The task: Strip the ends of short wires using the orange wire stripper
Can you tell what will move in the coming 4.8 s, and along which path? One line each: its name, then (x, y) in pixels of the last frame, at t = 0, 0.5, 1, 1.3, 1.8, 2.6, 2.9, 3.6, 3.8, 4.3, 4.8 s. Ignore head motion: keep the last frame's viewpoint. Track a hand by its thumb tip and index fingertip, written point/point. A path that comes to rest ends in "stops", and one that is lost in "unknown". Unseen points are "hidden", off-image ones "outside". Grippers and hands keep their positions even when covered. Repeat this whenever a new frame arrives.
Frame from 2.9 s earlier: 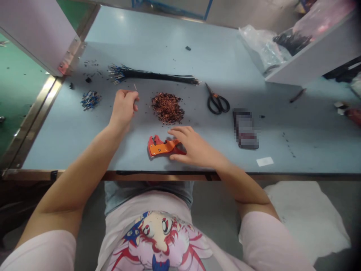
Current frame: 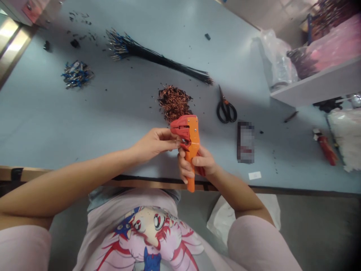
orange and red wire stripper: (193, 143) (194, 143) (199, 129) (201, 124) (223, 124) (201, 133) (198, 136) (198, 138) (197, 139) (205, 126) (202, 134)
short black wire: (179, 142) (179, 142) (174, 131) (162, 114) (159, 109) (169, 114) (170, 117) (170, 121) (170, 122) (161, 110) (167, 115)
left hand: (184, 146)/(184, 143) (185, 146)/(182, 143) (176, 133)/(175, 134) (161, 116)/(164, 115) (161, 112)/(161, 109) (166, 117)/(170, 117) (167, 120)/(171, 119) (168, 123)/(172, 124) (168, 124)/(170, 126) (159, 111)/(160, 114) (165, 116)/(167, 117)
right hand: (194, 160)/(184, 156) (189, 159)/(186, 156) (197, 135)/(190, 139) (203, 144)/(191, 127) (206, 139)/(202, 122) (195, 144)/(188, 136) (192, 147)/(184, 140) (187, 149)/(187, 152) (185, 148)/(193, 157) (200, 144)/(194, 130) (193, 148)/(186, 137)

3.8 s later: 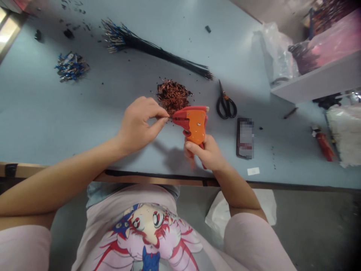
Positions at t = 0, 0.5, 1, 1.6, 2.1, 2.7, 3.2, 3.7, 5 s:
orange and red wire stripper: (197, 132) (205, 120) (201, 128) (198, 130) (195, 134) (199, 131) (196, 134) (196, 134) (173, 145)
short black wire: (169, 117) (159, 104) (166, 108) (171, 115) (169, 117) (167, 115) (169, 118) (169, 119) (160, 105)
left hand: (167, 118)/(169, 121) (157, 104)/(158, 108) (164, 109)/(165, 111) (167, 116)/(170, 117) (166, 116)/(167, 119) (166, 115)/(166, 118) (167, 118)/(168, 121) (167, 119)/(168, 122) (159, 107)/(159, 108)
right hand: (184, 143)/(192, 153) (200, 139)/(193, 125) (192, 143)/(185, 132) (189, 144)/(184, 137) (186, 153)/(181, 144) (189, 150)/(184, 141) (185, 151)/(182, 149) (183, 150)/(186, 156) (178, 153)/(179, 140)

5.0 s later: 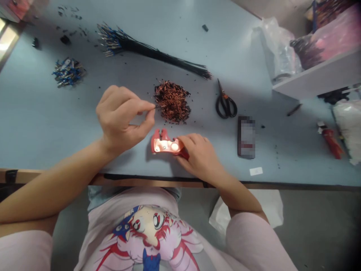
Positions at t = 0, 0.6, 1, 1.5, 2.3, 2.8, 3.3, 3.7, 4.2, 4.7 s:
orange and red wire stripper: (171, 147) (174, 150) (174, 150) (174, 150) (174, 150) (174, 150) (170, 150) (203, 118) (191, 129) (189, 130)
short black wire: (155, 108) (182, 143) (174, 129) (182, 143) (182, 143) (157, 110) (151, 102) (150, 92) (169, 120) (175, 129)
left hand: (153, 110)/(153, 111) (174, 145)/(174, 148) (165, 128)/(167, 129) (173, 142)/(169, 145) (173, 143)/(168, 147) (158, 112)/(154, 113) (149, 101)/(151, 107) (149, 93)/(149, 95) (171, 121)/(166, 124) (178, 130)/(174, 131)
right hand: (177, 155)/(177, 142) (188, 144)/(188, 147) (202, 132)/(201, 134) (192, 143)/(189, 147) (190, 144)/(189, 147) (199, 125)/(195, 114) (179, 159)/(177, 145) (205, 131)/(192, 125) (191, 141)/(178, 138) (195, 136)/(178, 141)

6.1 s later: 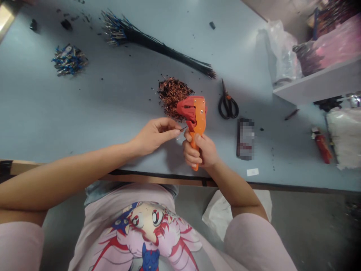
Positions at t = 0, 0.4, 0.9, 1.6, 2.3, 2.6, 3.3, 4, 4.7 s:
orange and red wire stripper: (199, 125) (205, 122) (214, 119) (200, 126) (197, 129) (198, 129) (204, 126) (201, 128) (200, 130)
short black wire: (181, 130) (163, 105) (159, 99) (165, 105) (169, 110) (169, 111) (164, 107) (168, 109) (170, 111)
left hand: (185, 132)/(181, 131) (164, 107)/(167, 106) (159, 102)/(161, 97) (163, 107)/(164, 107) (165, 112)/(166, 113) (166, 112)/(166, 113) (162, 107)/(162, 111) (165, 110)/(165, 113) (166, 112)/(166, 115)
right hand: (197, 133)/(190, 141) (215, 126)/(190, 132) (205, 129)/(198, 124) (193, 138)/(183, 132) (188, 142)/(182, 140) (189, 140)/(185, 140) (197, 140)/(186, 133) (192, 145)/(184, 137) (188, 145)/(183, 142)

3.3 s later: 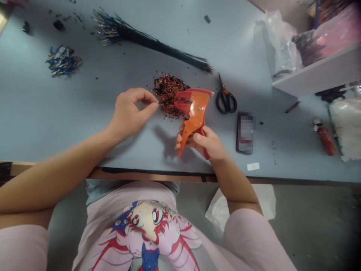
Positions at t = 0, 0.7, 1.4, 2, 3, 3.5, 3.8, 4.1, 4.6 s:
orange and red wire stripper: (196, 118) (193, 121) (192, 123) (193, 124) (209, 111) (200, 117) (202, 117) (204, 116) (208, 108)
short black wire: (159, 103) (163, 105) (165, 107) (165, 107) (176, 126) (178, 135) (179, 135) (179, 133) (156, 94)
left hand: (157, 104)/(157, 108) (159, 106)/(159, 109) (161, 108)/(161, 111) (161, 108)/(162, 112) (170, 126)/(170, 127) (173, 134)/(174, 134) (172, 133)/(172, 134) (172, 131)/(171, 134) (151, 94)/(153, 91)
right hand: (193, 135)/(182, 129) (187, 140)/(180, 133) (184, 140)/(180, 138) (183, 139)/(181, 140) (191, 131)/(194, 119) (184, 136)/(188, 127) (185, 136)/(191, 127) (187, 138)/(193, 130) (193, 125)/(195, 116)

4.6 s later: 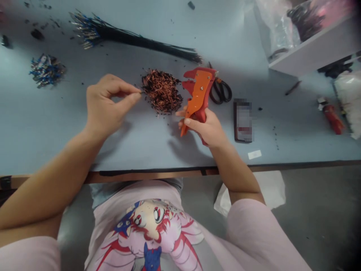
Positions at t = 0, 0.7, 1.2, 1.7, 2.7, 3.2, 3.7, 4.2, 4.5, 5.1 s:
orange and red wire stripper: (197, 101) (182, 114) (182, 118) (183, 118) (185, 116) (198, 105) (195, 109) (203, 98) (196, 104) (187, 114)
short black wire: (142, 93) (147, 99) (153, 108) (151, 105) (152, 107) (160, 117) (170, 130) (150, 108) (153, 109) (151, 105)
left hand: (137, 93)/(138, 90) (145, 103)/(144, 100) (149, 109)/(150, 109) (147, 106)/(148, 108) (147, 107)/(150, 110) (154, 117)/(155, 119) (164, 133)/(166, 133) (146, 107)/(145, 108) (151, 111)/(150, 112) (150, 107)/(151, 108)
right hand: (184, 120)/(186, 110) (175, 135)/(173, 125) (178, 139)/(171, 134) (177, 139)/(172, 134) (173, 133)/(184, 138) (181, 126)/(184, 115) (176, 129)/(183, 122) (188, 115)/(192, 106) (182, 124)/(183, 113) (180, 135)/(176, 126)

